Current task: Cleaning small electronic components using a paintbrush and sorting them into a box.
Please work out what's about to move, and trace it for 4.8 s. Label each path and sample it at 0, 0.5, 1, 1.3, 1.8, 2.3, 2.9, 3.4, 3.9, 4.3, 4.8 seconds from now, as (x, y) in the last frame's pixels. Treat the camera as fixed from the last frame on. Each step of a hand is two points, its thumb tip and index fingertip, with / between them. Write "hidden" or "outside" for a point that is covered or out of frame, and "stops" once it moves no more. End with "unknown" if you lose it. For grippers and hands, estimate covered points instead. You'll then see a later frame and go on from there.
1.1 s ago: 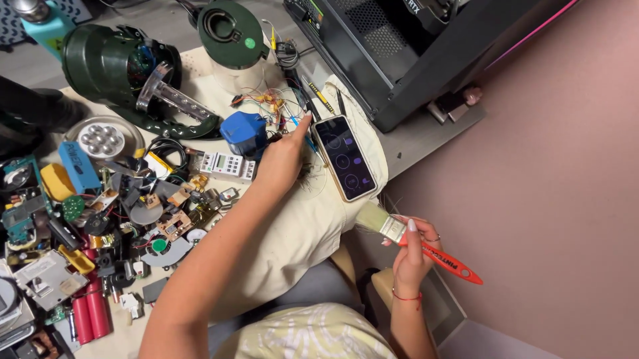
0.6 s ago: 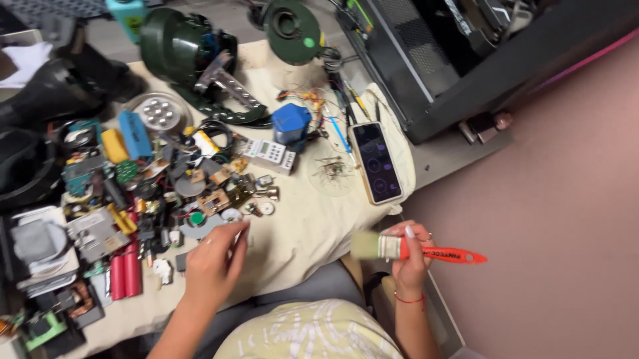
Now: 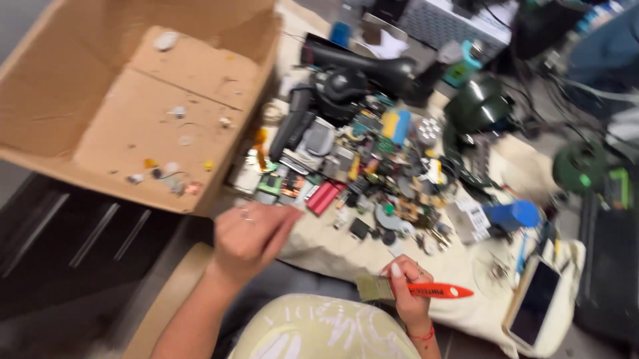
red-handled paintbrush: (414, 290) (347, 248) (305, 234) (300, 223) (305, 222) (304, 221) (303, 218) (302, 217) (301, 215) (299, 212) (292, 219)
left hand: (293, 218)/(290, 215) (134, 103)/(140, 99) (130, 66)/(148, 66) (162, 68)/(176, 69) (189, 47)/(190, 49) (199, 47)/(202, 55) (179, 44)/(180, 46) (194, 52)/(195, 53) (164, 34)/(162, 38) (140, 52)/(141, 50) (168, 91)/(175, 96)
right hand: (397, 267)/(387, 281) (327, 236)/(323, 254) (274, 255)/(277, 252) (270, 241)/(272, 238) (274, 238)/(275, 233) (274, 235)/(276, 230) (273, 232)/(275, 227) (272, 232)/(275, 227) (272, 229)/(273, 224) (270, 227)/(270, 223) (269, 234)/(268, 230)

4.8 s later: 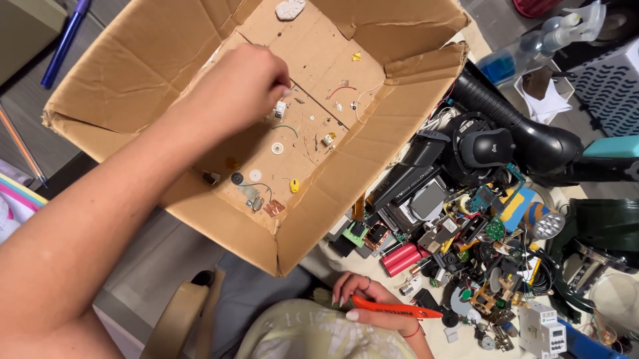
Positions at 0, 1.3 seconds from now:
left hand: (278, 87)/(282, 92) (306, 115)/(307, 118)

